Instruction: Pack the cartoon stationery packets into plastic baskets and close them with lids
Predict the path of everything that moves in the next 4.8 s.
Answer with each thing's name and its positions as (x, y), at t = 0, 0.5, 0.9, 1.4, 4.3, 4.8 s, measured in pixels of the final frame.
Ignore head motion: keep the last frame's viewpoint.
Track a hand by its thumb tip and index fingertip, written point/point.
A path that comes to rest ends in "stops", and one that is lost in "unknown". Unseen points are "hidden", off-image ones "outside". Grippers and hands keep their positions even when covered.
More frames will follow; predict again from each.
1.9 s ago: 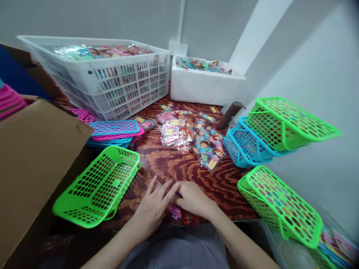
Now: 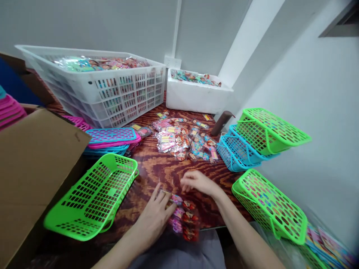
blue cartoon stationery packet: hidden (196, 152) (195, 171) (203, 174) hidden hidden
pile of cartoon stationery packets: (182, 139) (182, 139) (182, 139) (182, 139) (182, 139) (159, 151)
left hand: (170, 216)/(177, 205) (165, 218)/(176, 208) (165, 215)/(176, 205) (164, 214)/(179, 195) unknown
right hand: (182, 182)/(182, 186) (192, 150)/(199, 147) (194, 169)/(197, 161) (206, 180)/(205, 180) (158, 115)/(161, 114) (161, 133)/(163, 132)

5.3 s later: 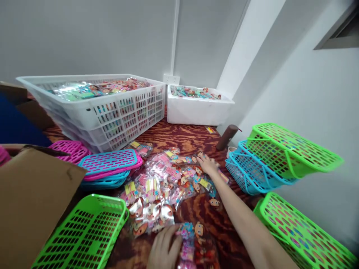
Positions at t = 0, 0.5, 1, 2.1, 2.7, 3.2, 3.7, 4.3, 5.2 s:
thick stack of cartoon stationery packets: (191, 248) outside outside outside outside outside outside outside outside
yellow and blue cartoon stationery packet: hidden hidden hidden (216, 196) (217, 195) (216, 199) (196, 252) hidden hidden
pink and blue cartoon stationery packet: hidden hidden hidden hidden hidden hidden (213, 206) (212, 200) (209, 219)
left hand: (173, 253)/(184, 239) outside/(193, 244) outside/(193, 258) outside/(194, 256) outside/(193, 257) outside/(194, 258) outside/(197, 267) outside/(198, 256) outside/(197, 258)
right hand: (198, 158)/(199, 155) (210, 192)/(202, 190) (206, 190)/(206, 188) (230, 200)/(213, 190) (231, 199)/(224, 198) (223, 212)/(222, 207) (207, 264)/(196, 253) (214, 195)/(219, 198) (211, 219)/(219, 210)

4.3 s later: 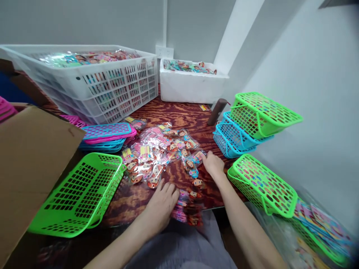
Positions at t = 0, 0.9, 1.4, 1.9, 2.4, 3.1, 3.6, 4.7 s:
pink and blue cartoon stationery packet: (195, 159) (192, 172) (187, 173) (186, 192) hidden hidden hidden hidden
pink cartoon stationery packet: hidden hidden hidden hidden hidden (189, 168) (190, 169) (179, 181)
right hand: (197, 156)/(202, 160) (194, 173)/(201, 168) (191, 178)/(188, 176) (186, 147)/(183, 146) (180, 152)/(182, 147) (185, 162)/(187, 161) (187, 166)/(190, 164) (178, 181)/(180, 181)

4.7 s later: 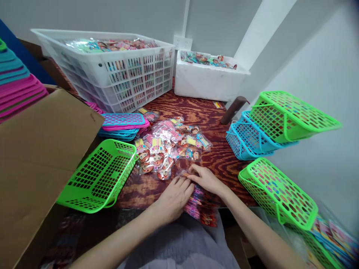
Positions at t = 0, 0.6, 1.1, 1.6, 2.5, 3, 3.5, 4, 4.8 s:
green plastic basket: (99, 176) (99, 176) (109, 167) (131, 176) (139, 177) (142, 175) (144, 176) (140, 173) (144, 174)
thick stack of cartoon stationery packets: (196, 202) (189, 198) (187, 189) (209, 184) (133, 178) (136, 179) (136, 179) (135, 174) (140, 174)
left hand: (184, 202)/(195, 187) (187, 196)/(189, 186) (106, 189)/(105, 175) (101, 175)/(96, 161) (112, 187)/(111, 170) (113, 188)/(110, 170) (114, 187)/(111, 170) (112, 186)/(108, 170) (114, 187)/(112, 170)
right hand: (188, 176)/(189, 176) (191, 208)/(186, 178) (193, 198)/(184, 177) (202, 177)/(199, 168) (121, 172)/(130, 156) (131, 178)/(132, 164) (125, 182)/(134, 174) (124, 180)/(127, 177) (128, 189)/(132, 177)

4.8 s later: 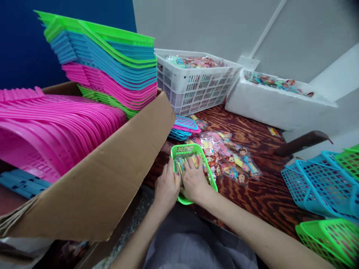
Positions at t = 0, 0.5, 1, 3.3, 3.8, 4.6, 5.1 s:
green plastic basket: (193, 173) (193, 173) (187, 171) (182, 166) (172, 162) (175, 159) (175, 159)
thick stack of cartoon stationery packets: (191, 172) (191, 171) (187, 170) (184, 167) (176, 162) (172, 161) (172, 161)
pile of cartoon stationery packets: (224, 155) (224, 155) (224, 155) (224, 155) (224, 155) (230, 153) (243, 161)
left hand: (173, 174)/(172, 159) (172, 174)/(171, 159) (170, 172)/(169, 158) (179, 164)/(182, 156) (170, 155)/(174, 150) (216, 196)/(224, 189) (221, 177)/(229, 171)
right hand: (179, 181)/(182, 172) (179, 173)/(180, 172) (178, 188)/(175, 175) unknown

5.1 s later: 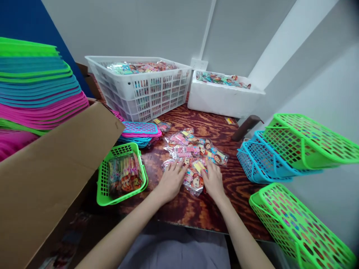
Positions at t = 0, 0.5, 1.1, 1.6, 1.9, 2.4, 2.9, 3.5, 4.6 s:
small stack of cartoon stationery packets: hidden (181, 188) (182, 201) (178, 196) (177, 206) (177, 194) (176, 204) (174, 204) (174, 202)
left hand: (179, 178)/(187, 169) (169, 194)/(172, 193) (167, 205)/(172, 207) (169, 205)/(171, 206) (164, 208)/(170, 207) (168, 200)/(168, 202) (162, 207)/(167, 205) (161, 211)/(166, 209) (161, 209)/(165, 208)
right hand: (204, 171)/(202, 163) (190, 172)/(190, 171) (183, 174)/(181, 171) (184, 191)/(179, 186) (185, 207)/(180, 191) (183, 196)/(178, 184) (182, 190)/(176, 190) (181, 197)/(173, 185) (174, 201)/(173, 195)

